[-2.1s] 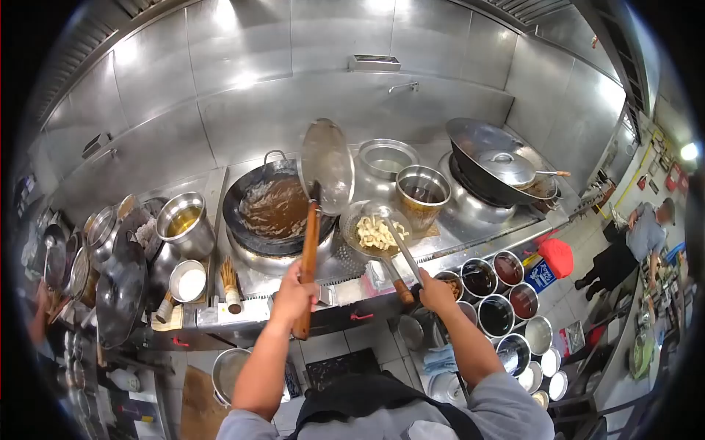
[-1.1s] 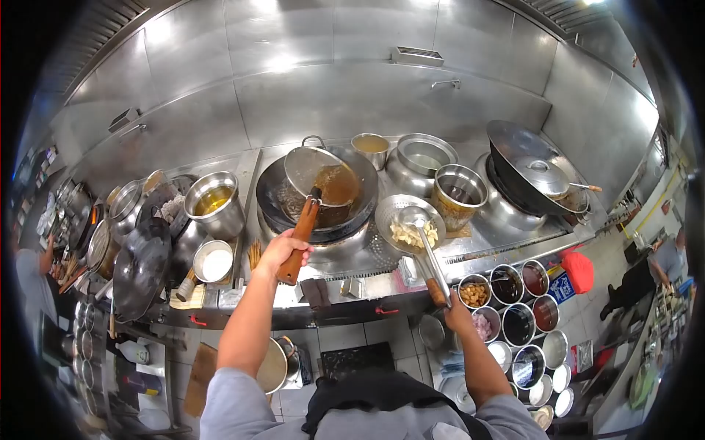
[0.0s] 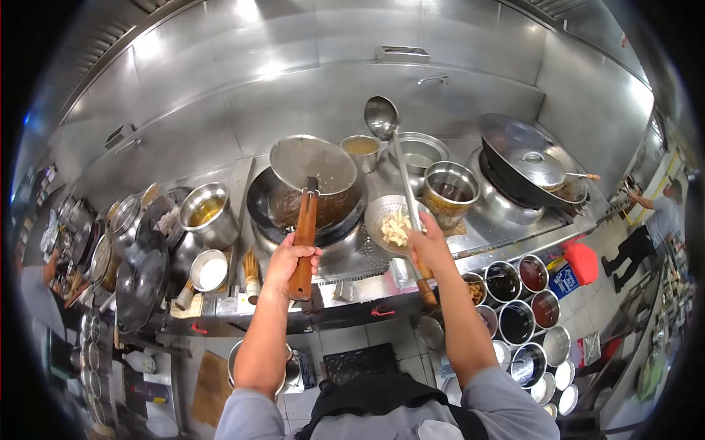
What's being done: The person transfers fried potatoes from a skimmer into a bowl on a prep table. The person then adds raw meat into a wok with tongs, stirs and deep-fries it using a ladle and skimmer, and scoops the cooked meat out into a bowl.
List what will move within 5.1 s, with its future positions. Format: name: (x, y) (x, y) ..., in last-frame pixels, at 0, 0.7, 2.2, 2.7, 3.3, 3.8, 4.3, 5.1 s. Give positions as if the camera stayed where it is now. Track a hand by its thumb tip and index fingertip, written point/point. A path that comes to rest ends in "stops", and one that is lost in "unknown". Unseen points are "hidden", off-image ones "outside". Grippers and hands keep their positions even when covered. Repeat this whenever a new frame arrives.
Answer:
mesh strainer with wooden handle: (313, 166) (418, 122) (451, 173) stops
perforated steel skimmer: (397, 224) (397, 224) (386, 203) (190, 387) hidden hidden hidden (354, 250)
long steel ladle: (405, 185) (511, 232) (479, 228) (284, 433) hidden hidden hidden (415, 264)
fried potato pieces: (397, 229) (397, 229) (392, 206) (197, 376) hidden hidden hidden hidden
left hand: (312, 248)/(311, 233) (439, 209)/(437, 196) (406, 309)/(398, 292) outside unknown
right hand: (408, 234)/(414, 215) (503, 300)/(511, 281) (477, 284)/(476, 272) (345, 430)/(325, 431) outside unknown

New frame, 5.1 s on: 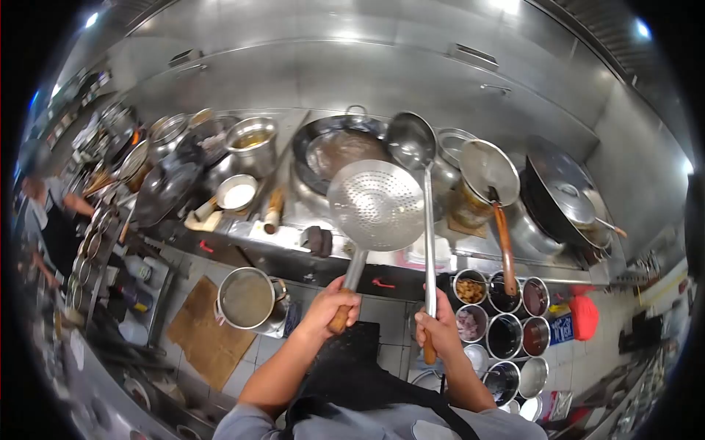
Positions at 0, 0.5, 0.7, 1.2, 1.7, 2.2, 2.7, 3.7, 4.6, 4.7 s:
perforated steel skimmer: (377, 206) (426, 197) (393, 193) stops
long steel ladle: (428, 225) (434, 248) (430, 250) (411, 260) stops
steel meat bowl: outside outside outside outside outside outside outside (162, 289) (229, 237) (231, 227)
raw red meat strips: outside outside outside outside outside outside outside (163, 292) (231, 240) (233, 231)
metal tongs: hidden hidden hidden hidden hidden hidden hidden (193, 279) (294, 221) (280, 213)
left hand: (357, 300)/(355, 279) (424, 255)/(419, 259) (382, 307)/(380, 303) outside (290, 439)/outside (156, 436)/(161, 432) outside (166, 320)/(166, 311) (226, 271)/(228, 265) (227, 261)/(230, 255)
right hand: (419, 316)/(427, 287) (430, 300)/(443, 277) (436, 294)/(445, 273) (278, 291)/(275, 279) (286, 297)/(286, 292) (287, 293)/(284, 287) (290, 294)/(283, 288) (227, 304)/(221, 291) (328, 234)/(327, 209) (322, 219)/(318, 190)

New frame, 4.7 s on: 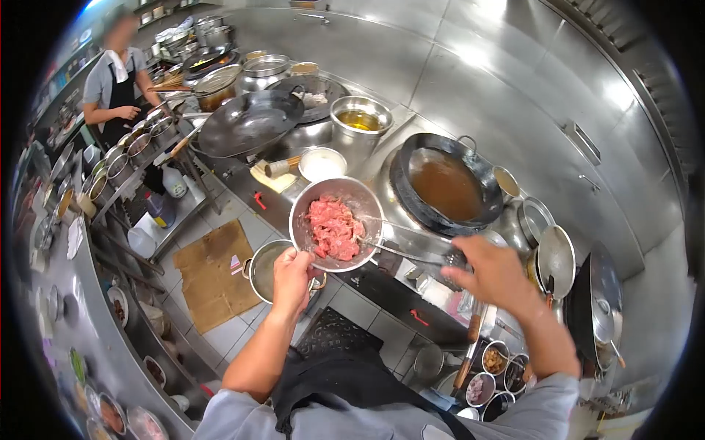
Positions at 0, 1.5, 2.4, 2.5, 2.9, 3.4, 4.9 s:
steel meat bowl: (336, 223) (383, 188) (417, 212) (409, 202) (414, 182) (415, 197) (366, 201)
raw red meat strips: (335, 229) (376, 195) (411, 219) (403, 209) (405, 189) (411, 205) (361, 209)
metal tongs: (408, 242) (476, 157) (482, 200) (483, 174) (455, 203) (489, 179) (499, 171)
left hand: (310, 254)/(316, 249) (363, 215)/(367, 215) (393, 234)/(394, 235) (389, 223)/(393, 224) (396, 204)/(399, 206) (398, 217)/(397, 215) (351, 225)/(355, 223)
right hand: (450, 272)/(459, 242) (499, 178)/(508, 164) (489, 208)/(499, 208) (495, 197)/(506, 192) (482, 226)/(491, 212) (511, 197)/(514, 189) (502, 184)/(514, 183)

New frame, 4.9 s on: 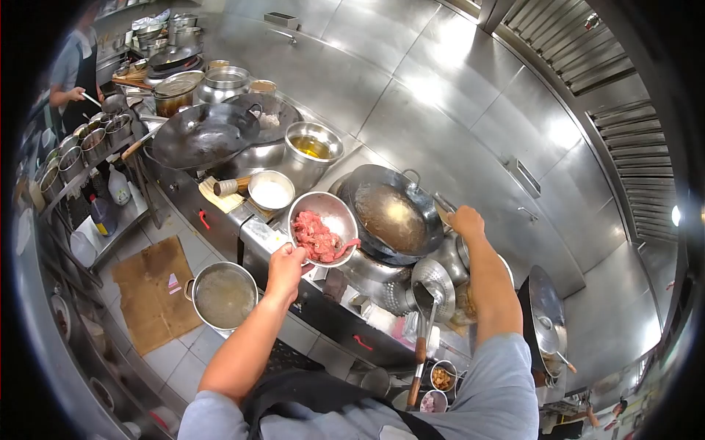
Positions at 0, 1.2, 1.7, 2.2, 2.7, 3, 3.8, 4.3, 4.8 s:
steel meat bowl: (323, 229) (338, 222) (350, 214) (369, 243) (363, 230) (365, 238) (359, 226) (367, 225) (362, 230)
raw red meat strips: (317, 236) (332, 229) (343, 221) (363, 249) (354, 235) (357, 240) (352, 234) (362, 233) (356, 238)
metal tongs: (445, 205) (420, 188) (397, 220) (444, 218) (419, 220) (394, 226) (425, 207) (439, 223) (440, 208)
left hand: (304, 251)/(309, 250) (322, 241)/(326, 244) (334, 231)/(337, 231) (350, 260)/(348, 260) (345, 248)/(346, 250) (346, 252)/(344, 253) (342, 245)/(342, 248) (349, 242)/(352, 240) (346, 248)/(348, 249)
right hand: (447, 217)/(459, 216) (432, 206)/(442, 200) (428, 237)/(438, 228) (458, 230)/(466, 223) (439, 231)/(450, 216) (418, 245)/(429, 237) (441, 216)/(452, 207) (461, 244)/(465, 232) (449, 224)/(458, 221)

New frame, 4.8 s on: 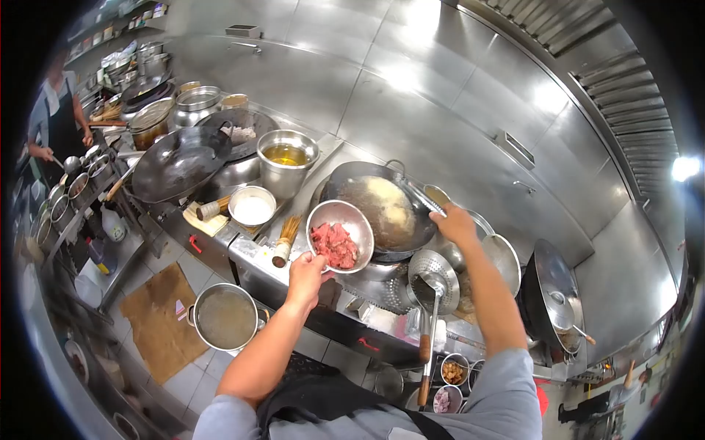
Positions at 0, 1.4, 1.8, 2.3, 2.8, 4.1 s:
steel meat bowl: (339, 236) (327, 229) (328, 231) (342, 235) (348, 241) (321, 225)
raw red meat strips: (334, 245) (320, 238) (322, 240) (334, 241) (341, 250) (314, 233)
metal tongs: (423, 199) (400, 232) (384, 224) (376, 244) (427, 209) (371, 224)
left hand: (325, 258)/(327, 258) (317, 252)/(316, 260) (317, 252)/(319, 254) (333, 259)/(334, 260) (335, 263)/(336, 260) (312, 252)/(311, 252)
right hand: (434, 214)/(445, 210) (420, 242)/(431, 223) (416, 243)/(423, 229) (401, 257)/(409, 246) (452, 226)/(455, 214) (400, 243)/(411, 231)

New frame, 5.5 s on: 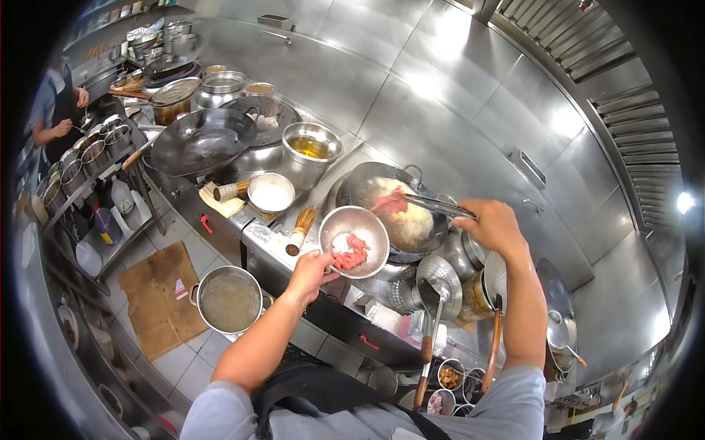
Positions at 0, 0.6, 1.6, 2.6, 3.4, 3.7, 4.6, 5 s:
steel meat bowl: (354, 242) (341, 235) (346, 245) (363, 242) (324, 225) (269, 232) (149, 390) (54, 353)
raw red meat strips: (350, 253) (334, 245) (339, 262) (416, 193) hidden hidden hidden hidden
metal tongs: (438, 206) (422, 207) (431, 209) (466, 200) (439, 200) (345, 295) hidden hidden
left hand: (333, 259)/(332, 259) (323, 254)/(322, 259) (326, 265)/(328, 266) (344, 259)/(343, 260) (300, 252)/(299, 256) (255, 261)/(257, 261) (166, 417)/(163, 415) (67, 371)/(67, 369)
right hand: (459, 221)/(462, 208) (443, 225)/(453, 214) (439, 223)/(450, 218) (485, 217)/(487, 206) (443, 241)/(461, 224) (348, 328)/(363, 312) (272, 333)/(275, 323) (285, 377)/(287, 373)

